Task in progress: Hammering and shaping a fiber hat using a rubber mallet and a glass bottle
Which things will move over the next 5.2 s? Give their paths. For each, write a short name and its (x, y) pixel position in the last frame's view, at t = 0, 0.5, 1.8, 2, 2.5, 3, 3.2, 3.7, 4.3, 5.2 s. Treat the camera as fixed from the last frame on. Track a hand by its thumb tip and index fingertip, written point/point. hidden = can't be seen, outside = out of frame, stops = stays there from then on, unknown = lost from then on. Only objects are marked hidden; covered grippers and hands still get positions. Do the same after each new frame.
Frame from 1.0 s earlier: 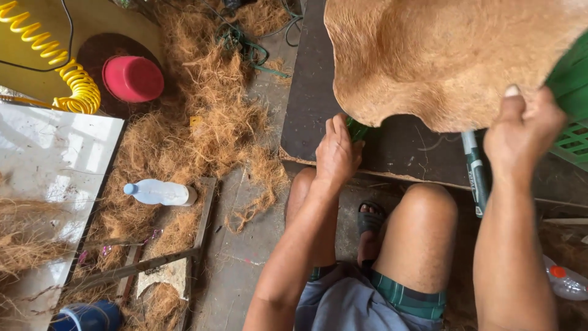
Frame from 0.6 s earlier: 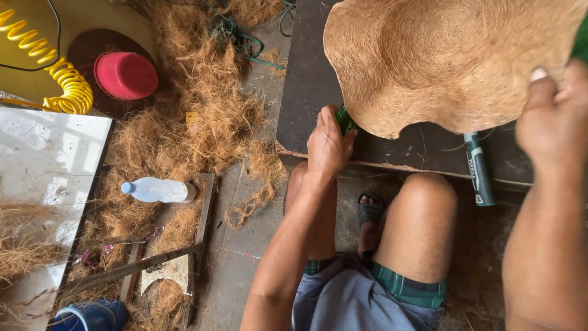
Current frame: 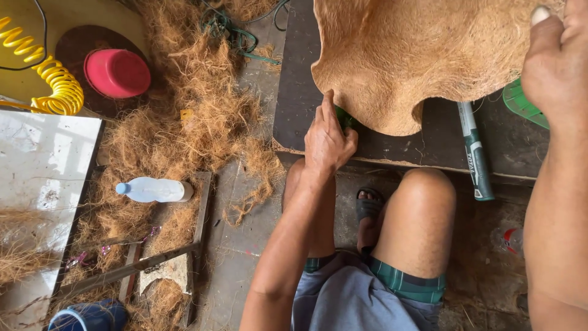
tan woven fiber hat: (431, 48) (419, 50) (400, 74) (386, 73) (396, 72) (392, 74) (387, 72) (373, 68) (377, 72) (373, 63)
black rubber mallet: (469, 127) (469, 127) (469, 127) (469, 127) (469, 127) (469, 127) (469, 127) (469, 127) (419, 236) (393, 162)
left hand: (348, 131)/(329, 90) (364, 118)/(338, 96) (365, 121)/(342, 96) (367, 123)/(343, 96) (351, 116)/(344, 100) (360, 120)/(343, 103) (351, 120)/(342, 107) (367, 126)/(343, 107) stops

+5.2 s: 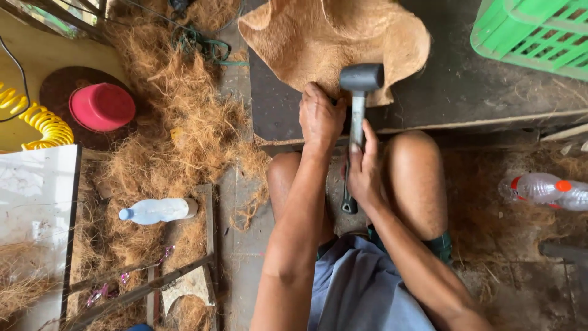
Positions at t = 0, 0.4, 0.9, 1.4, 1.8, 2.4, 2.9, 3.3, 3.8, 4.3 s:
tan woven fiber hat: (333, 39) (327, 47) (334, 55) (334, 57) (358, 50) (360, 34) (362, 39) (368, 35) (316, 13) (314, 13)
black rubber mallet: (357, 124) (344, 116) (345, 111) (336, 117) (329, 104) (315, 94) (319, 104) (333, 114) (490, 58) (434, 65)
left hand: (342, 102)/(317, 91) (341, 102)/(315, 93) (338, 100)/(316, 94) (328, 109)/(317, 96) (321, 101)/(316, 95) (319, 101)/(316, 95) (322, 98)/(304, 78) (326, 102)/(304, 74) (347, 95)/(308, 73) (353, 91)/(313, 69)
right hand: (356, 146)/(367, 123) (352, 136)/(361, 109) (352, 129)/(367, 99) (354, 131)/(362, 102) (369, 110)/(364, 76) (355, 93)/(342, 63) (369, 106)/(349, 71) (387, 122)/(371, 85) (480, 96)/(502, 58) (406, 75)/(440, 28)

